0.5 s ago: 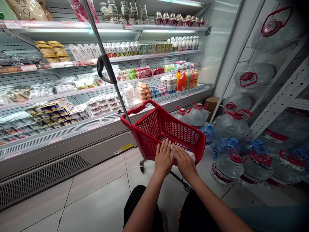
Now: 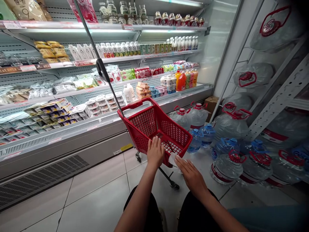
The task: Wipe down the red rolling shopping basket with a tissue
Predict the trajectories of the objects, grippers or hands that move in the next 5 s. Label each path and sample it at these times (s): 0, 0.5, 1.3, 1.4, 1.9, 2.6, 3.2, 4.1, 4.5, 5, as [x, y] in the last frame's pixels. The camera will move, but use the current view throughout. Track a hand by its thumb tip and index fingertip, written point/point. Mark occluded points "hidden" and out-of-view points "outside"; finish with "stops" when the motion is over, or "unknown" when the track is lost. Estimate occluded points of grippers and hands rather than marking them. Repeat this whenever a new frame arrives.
red rolling shopping basket: [155, 131] [152, 130] [145, 133] [146, 132] [142, 136] [144, 136] [148, 137] [157, 137] [161, 138] [161, 138]
white tissue: [174, 159] [167, 156] [169, 152] [173, 149] [164, 155] [159, 163] [158, 153] [169, 142] [173, 142] [169, 146]
left hand: [164, 146]/[162, 139] [157, 149]/[157, 139] [152, 154]/[150, 142] [150, 154]/[149, 142] [143, 153]/[135, 144] [146, 164]/[144, 152] [153, 166]/[146, 152] [145, 160]/[137, 149] [149, 163]/[142, 150] [157, 162]/[153, 149]
right hand: [187, 171]/[175, 159] [171, 164]/[161, 156] [171, 155]/[163, 153] [174, 152]/[167, 150] [169, 158]/[158, 154] [162, 164]/[154, 162] [163, 157]/[155, 156] [169, 150]/[159, 143] [178, 148]/[167, 141] [173, 153]/[163, 146]

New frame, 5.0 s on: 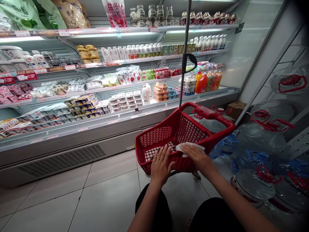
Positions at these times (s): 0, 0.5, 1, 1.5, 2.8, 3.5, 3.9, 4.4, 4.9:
red rolling shopping basket: [180, 139] [178, 139] [177, 139] [177, 139] [173, 136] [171, 135] [172, 132] [173, 135] [176, 132]
white tissue: [188, 148] [183, 148] [202, 139] [193, 141] [183, 140] [180, 139] [168, 158] [185, 144] [194, 153]
left hand: [174, 162]/[171, 148] [173, 160]/[170, 146] [174, 160]/[170, 147] [175, 162]/[170, 148] [159, 159]/[157, 147] [160, 162]/[157, 148] [160, 160]/[158, 148] [175, 170]/[171, 156] [162, 160]/[162, 148]
right hand: [192, 156]/[182, 147] [188, 157]/[178, 147] [202, 146]/[193, 137] [202, 149]/[190, 140] [192, 147]/[182, 139] [189, 146]/[178, 138] [168, 165]/[158, 160] [189, 150]/[179, 142] [195, 159]/[183, 150]

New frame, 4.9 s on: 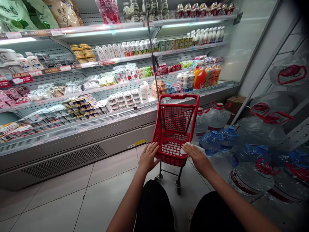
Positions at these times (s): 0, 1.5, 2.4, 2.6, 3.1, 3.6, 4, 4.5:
red rolling shopping basket: [174, 129] [173, 131] [163, 141] [165, 139] [169, 142] [174, 140] [173, 142] [176, 141]
white tissue: [192, 149] [208, 146] [203, 154] [184, 151] [209, 148] [177, 150] [195, 148] [165, 147]
left hand: [161, 157]/[161, 146] [190, 175]/[193, 159] [171, 158]/[171, 145] [175, 157]/[174, 144] [160, 150]/[159, 140] [169, 154]/[167, 140] [164, 150]/[160, 139] [169, 149]/[162, 132]
right hand: [193, 154]/[181, 146] [212, 156]/[206, 143] [203, 162]/[196, 150] [182, 159]/[176, 147] [217, 159]/[211, 146] [171, 157]/[166, 146] [199, 158]/[191, 145] [151, 154]/[146, 144]

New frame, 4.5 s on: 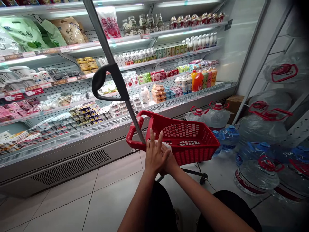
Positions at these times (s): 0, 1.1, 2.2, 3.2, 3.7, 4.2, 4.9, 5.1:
red rolling shopping basket: [176, 140] [172, 138] [173, 136] [170, 136] [167, 135] [169, 134] [175, 134] [174, 135]
white tissue: [166, 147] [201, 146] [187, 148] [205, 150] [188, 157] [190, 160] [189, 165] [200, 160]
left hand: [170, 148]/[163, 132] [173, 152]/[168, 139] [176, 153]/[174, 140] [174, 152]/[173, 141] [175, 155]/[176, 144] [180, 158]/[178, 148] [174, 157]/[175, 146] [169, 155]/[170, 145]
right hand: [154, 153]/[149, 144] [199, 152]/[191, 142] [178, 153]/[172, 142] [203, 154]/[194, 145] [187, 161]/[177, 150] [198, 169]/[186, 161] [188, 172]/[177, 163] [203, 167]/[191, 158]

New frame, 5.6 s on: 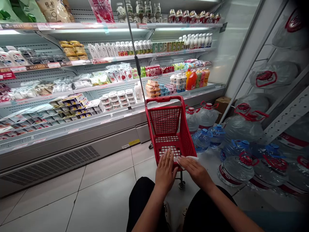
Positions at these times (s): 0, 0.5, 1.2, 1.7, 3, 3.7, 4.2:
white tissue: [184, 160] [177, 161] [171, 156] [166, 148] [184, 141] [188, 135] [172, 146]
left hand: [177, 168]/[175, 154] [176, 171]/[168, 155] [169, 167]/[159, 152] [163, 159]/[153, 146] [180, 155]/[176, 141] [166, 157]/[164, 145] [166, 158]/[163, 147]
right hand: [189, 167]/[179, 161] [178, 172]/[169, 165] [165, 165]/[157, 160] [170, 153]/[160, 148] [193, 149]/[183, 139] [196, 142]/[186, 134] [178, 150]/[169, 142]

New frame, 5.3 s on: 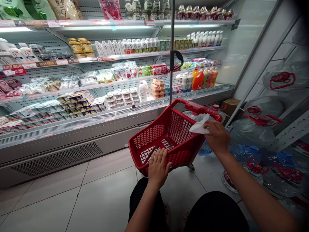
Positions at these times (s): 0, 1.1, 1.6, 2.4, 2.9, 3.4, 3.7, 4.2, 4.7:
red rolling shopping basket: [171, 138] [171, 137] [173, 134] [174, 131] stops
white tissue: [199, 126] [194, 131] [187, 133] [180, 133] [171, 149] [180, 143] [185, 153] [187, 158] [192, 163]
left hand: [169, 162]/[168, 149] [169, 159]/[168, 146] [164, 165]/[164, 152] [157, 157]/[159, 148] [170, 166]/[167, 152] [164, 157]/[163, 147] [175, 158]/[170, 146] [179, 165]/[179, 149] [186, 168]/[185, 153]
right hand: [204, 129]/[202, 127] [198, 140]/[193, 129] [193, 140]/[187, 130] [186, 141]/[181, 131] [177, 158]/[170, 148] [187, 152]/[181, 142] [190, 164]/[187, 152] [194, 169]/[188, 157] [191, 173]/[189, 160]

